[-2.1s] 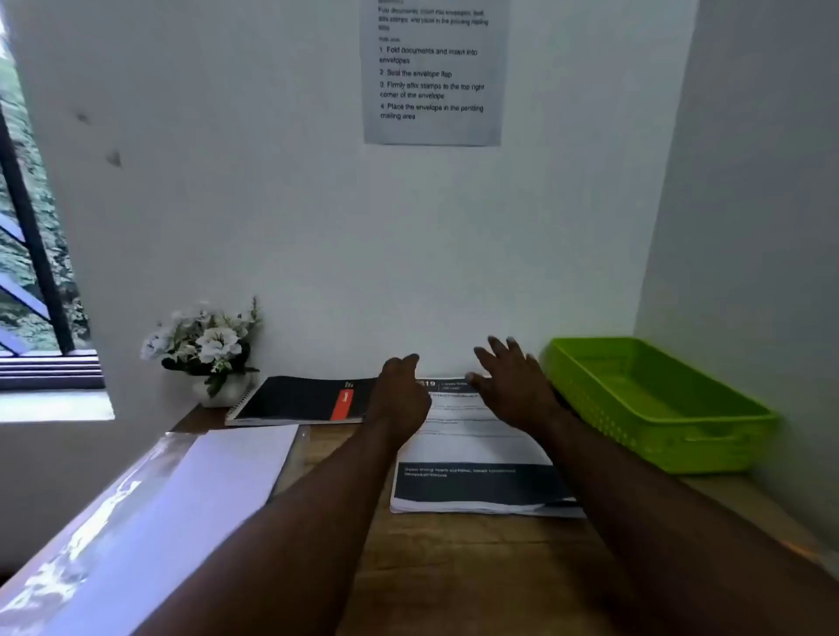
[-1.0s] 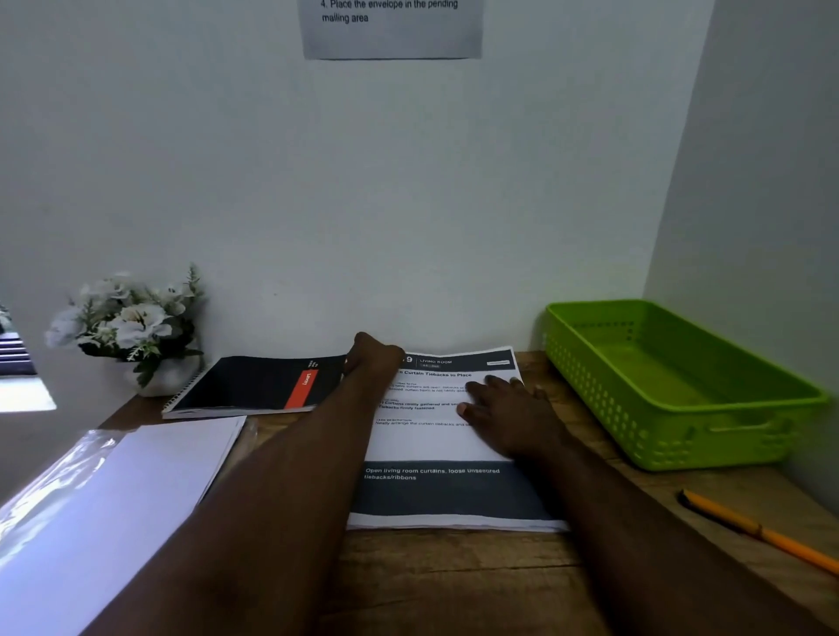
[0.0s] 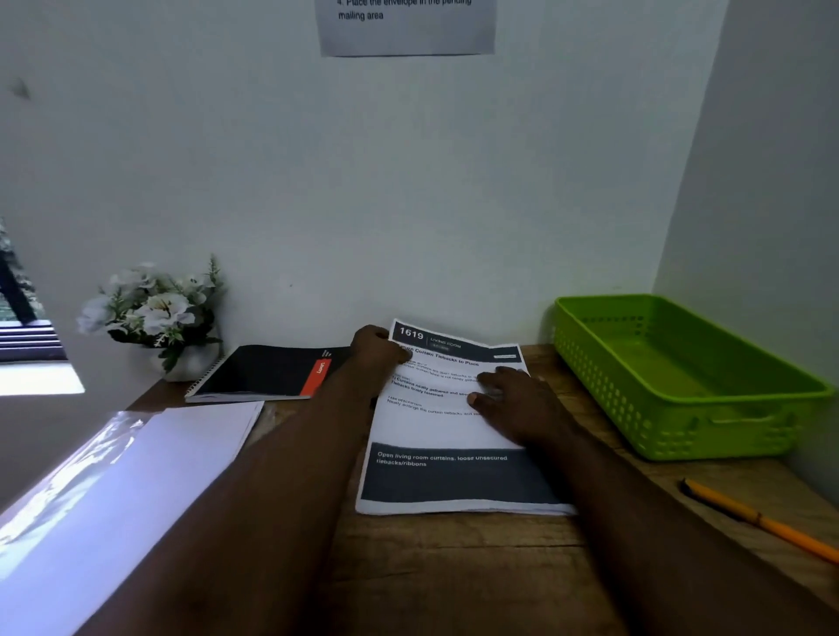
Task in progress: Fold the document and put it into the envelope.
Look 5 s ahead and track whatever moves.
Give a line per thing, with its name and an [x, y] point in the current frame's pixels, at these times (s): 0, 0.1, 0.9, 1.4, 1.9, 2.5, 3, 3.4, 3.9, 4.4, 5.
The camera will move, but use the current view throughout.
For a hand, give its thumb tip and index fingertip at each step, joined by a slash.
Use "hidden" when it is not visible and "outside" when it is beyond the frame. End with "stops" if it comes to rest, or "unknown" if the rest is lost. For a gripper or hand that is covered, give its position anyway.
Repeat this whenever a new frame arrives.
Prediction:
printed document sheet headed 1619: [452, 414] [454, 419] [452, 485] [457, 503] [470, 497] [470, 505] [463, 501] [467, 497] [450, 460] [447, 457] [461, 444]
left hand: [413, 358]/[400, 346] [402, 365]/[395, 345] [381, 386]/[381, 377] [403, 371]/[417, 363] [433, 421]/[439, 412] [414, 419]/[418, 412] [420, 404]/[407, 404] [429, 398]/[423, 398] [430, 410]/[425, 415] [430, 417]/[432, 392] [430, 418]/[433, 389]
right hand: [467, 394]/[475, 381] [473, 383]/[484, 375] [498, 392]/[488, 363] [490, 401]/[482, 395] [471, 417]/[446, 410] [467, 414]/[474, 428] [484, 409]/[487, 408] [456, 425]/[462, 395] [476, 417]/[469, 414] [454, 411]/[437, 394] [525, 398]/[523, 388]

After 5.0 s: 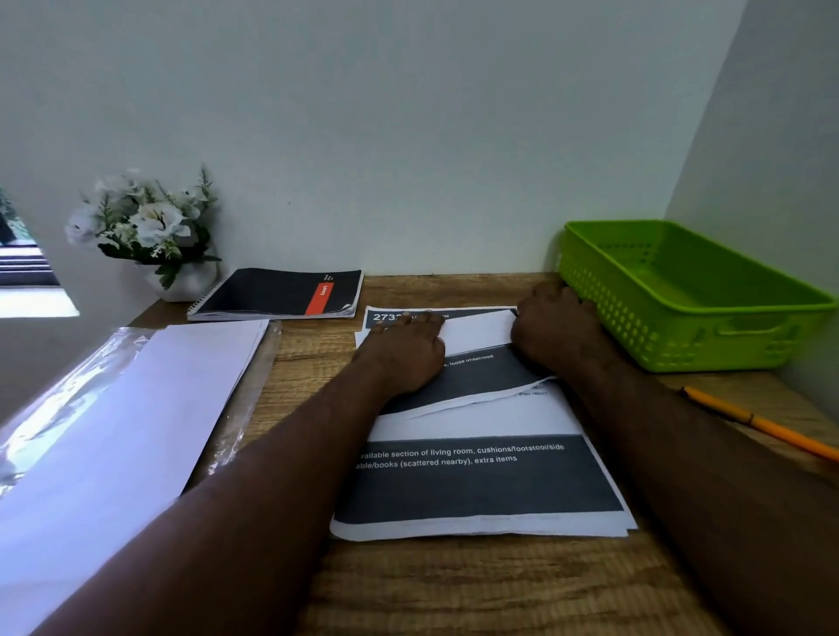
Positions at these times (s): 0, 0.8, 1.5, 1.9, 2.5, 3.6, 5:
printed document sheet headed 1619: [469, 359] [437, 363] [438, 350] [451, 327] [447, 336] [446, 338] [441, 304]
left hand: [437, 336]/[440, 310] [378, 339]/[371, 313] [412, 293]/[408, 293] [422, 298]/[425, 301] [431, 334]/[435, 309] [437, 331]/[443, 308] [403, 284]/[417, 276]
right hand: [532, 318]/[530, 310] [460, 328]/[454, 314] [464, 320]/[461, 281] [480, 322]/[465, 317] [463, 333]/[437, 316] [455, 322]/[447, 304] [466, 289]/[458, 270]

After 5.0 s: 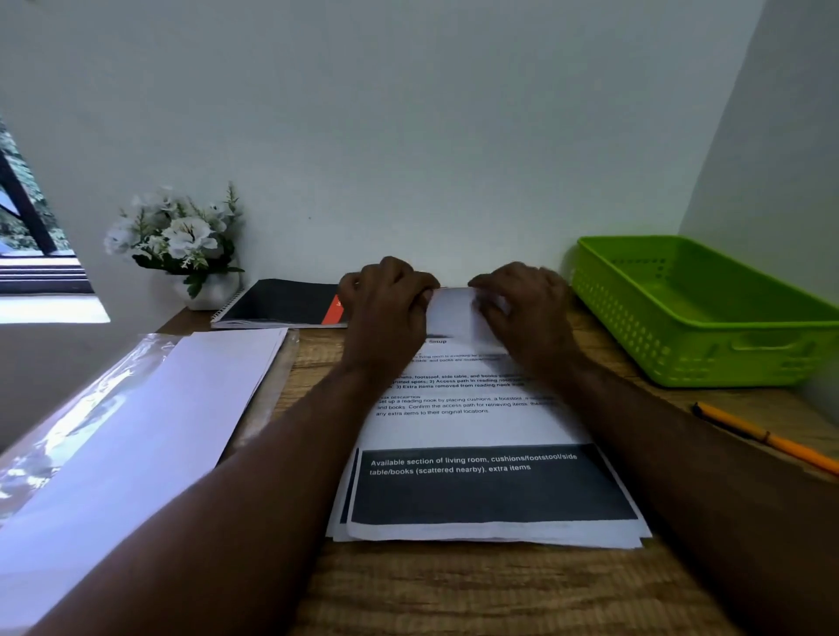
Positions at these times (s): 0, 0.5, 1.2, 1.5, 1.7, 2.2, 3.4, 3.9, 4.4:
printed document sheet headed 1619: [454, 315] [449, 343] [461, 348] [467, 348] [459, 350] [460, 361] [486, 352] stops
white envelope: [160, 433] [160, 433] [160, 433] [160, 433] [160, 433] [160, 433] [200, 439] [166, 386] [320, 287]
left hand: [418, 295]/[431, 288] [440, 344]/[441, 332] [440, 345]/[449, 322] [442, 344]/[451, 323] [444, 345]/[454, 315] [461, 346]/[452, 323] [270, 403]/[232, 364] [236, 263]/[207, 294] [272, 249]/[328, 261]
right hand: [479, 301]/[470, 282] [472, 354]/[465, 358] [493, 341]/[483, 337] [550, 331]/[543, 323] [476, 335]/[467, 314] [469, 343]/[463, 321] [281, 413]/[279, 397] [303, 347]/[291, 336] [359, 350]/[346, 293]

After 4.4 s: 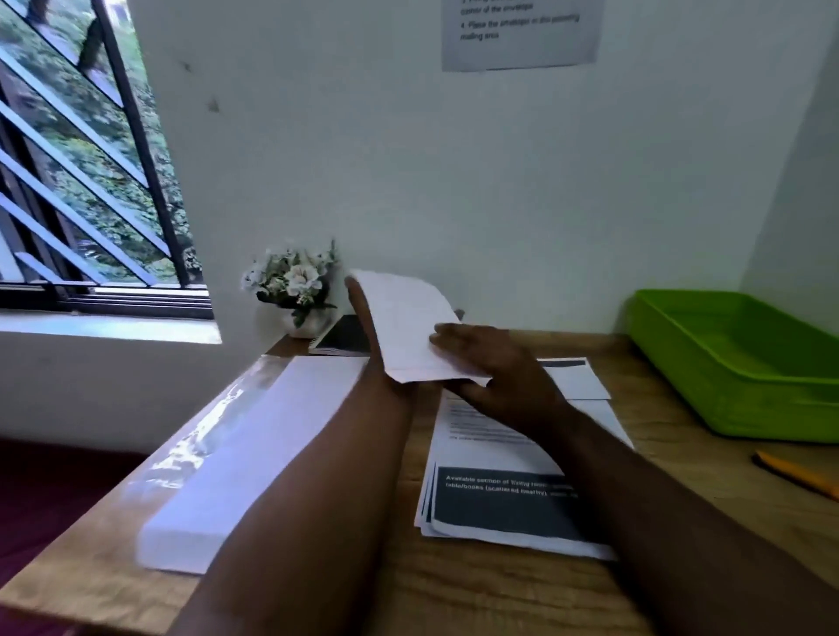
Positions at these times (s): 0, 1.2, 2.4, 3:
white envelope: [409, 325] [432, 335] [431, 311] [409, 327]
left hand: [376, 294]/[414, 304] [393, 302]/[456, 304] [457, 303]/[484, 315] [372, 282]/[403, 293]
right hand: [442, 378]/[435, 332] [494, 350]/[479, 346] [454, 357]/[447, 321] [455, 378]/[443, 351]

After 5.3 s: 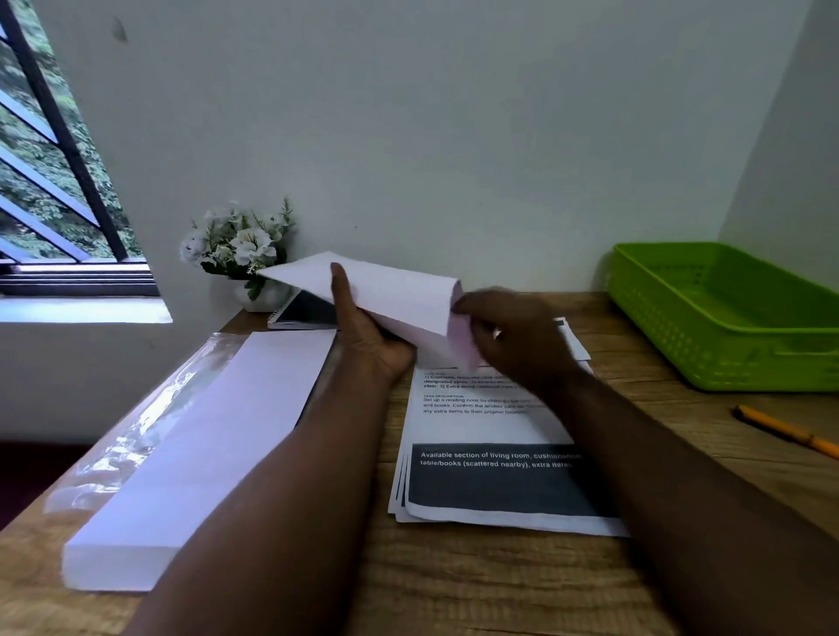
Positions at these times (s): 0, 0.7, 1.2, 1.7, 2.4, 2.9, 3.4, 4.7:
printed document sheet headed 1619: [574, 345] [500, 297] [507, 339] [495, 371] [463, 342] hidden hidden hidden
white envelope: [374, 291] [369, 297] [361, 298] [364, 298] [373, 301] [437, 291] [485, 365] [481, 360]
left hand: [349, 259]/[389, 264] [324, 272]/[381, 273] [312, 276]/[373, 272] [321, 272]/[375, 271] [331, 275]/[384, 272] [416, 265]/[433, 272] [472, 320]/[462, 307] [460, 425]/[457, 419]
right hand: [474, 316]/[454, 316] [529, 287]/[523, 286] [519, 326]/[526, 331] [502, 323]/[494, 314] [490, 373]/[474, 298] [501, 320]/[472, 294] [526, 439]/[497, 391] [524, 421]/[526, 414]

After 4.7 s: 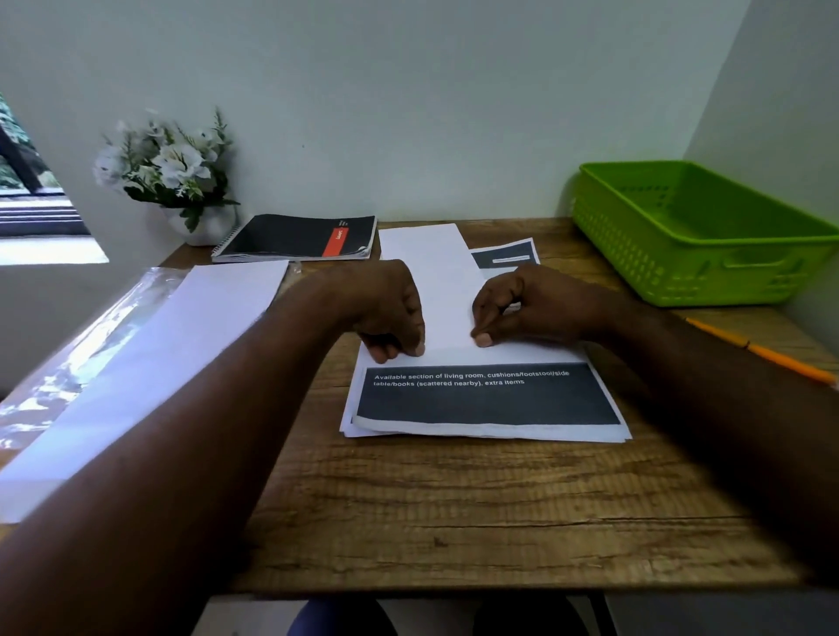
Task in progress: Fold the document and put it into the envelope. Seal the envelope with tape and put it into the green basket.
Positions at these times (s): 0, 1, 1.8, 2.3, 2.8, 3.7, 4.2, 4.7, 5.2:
white envelope: [435, 282] [430, 269] [441, 224] [451, 307] [460, 308] [453, 314] stops
small roll of patterned tape: hidden hidden hidden outside outside outside [729, 318] [410, 261] [398, 263]
left hand: [416, 349]/[414, 344] [471, 330]/[476, 310] [330, 204]/[326, 163] [397, 283]/[413, 254] [458, 313]/[454, 277] [738, 359]/[728, 304] [711, 322]/[708, 292] [386, 264]/[413, 263] [387, 258]/[408, 256]
right hand: [480, 343]/[483, 336] [492, 322]/[489, 324] [567, 215]/[571, 193] [498, 299]/[485, 279] [476, 317]/[471, 275] [799, 361]/[762, 316] [765, 358]/[730, 269] [416, 274]/[414, 220] [411, 256]/[408, 234]

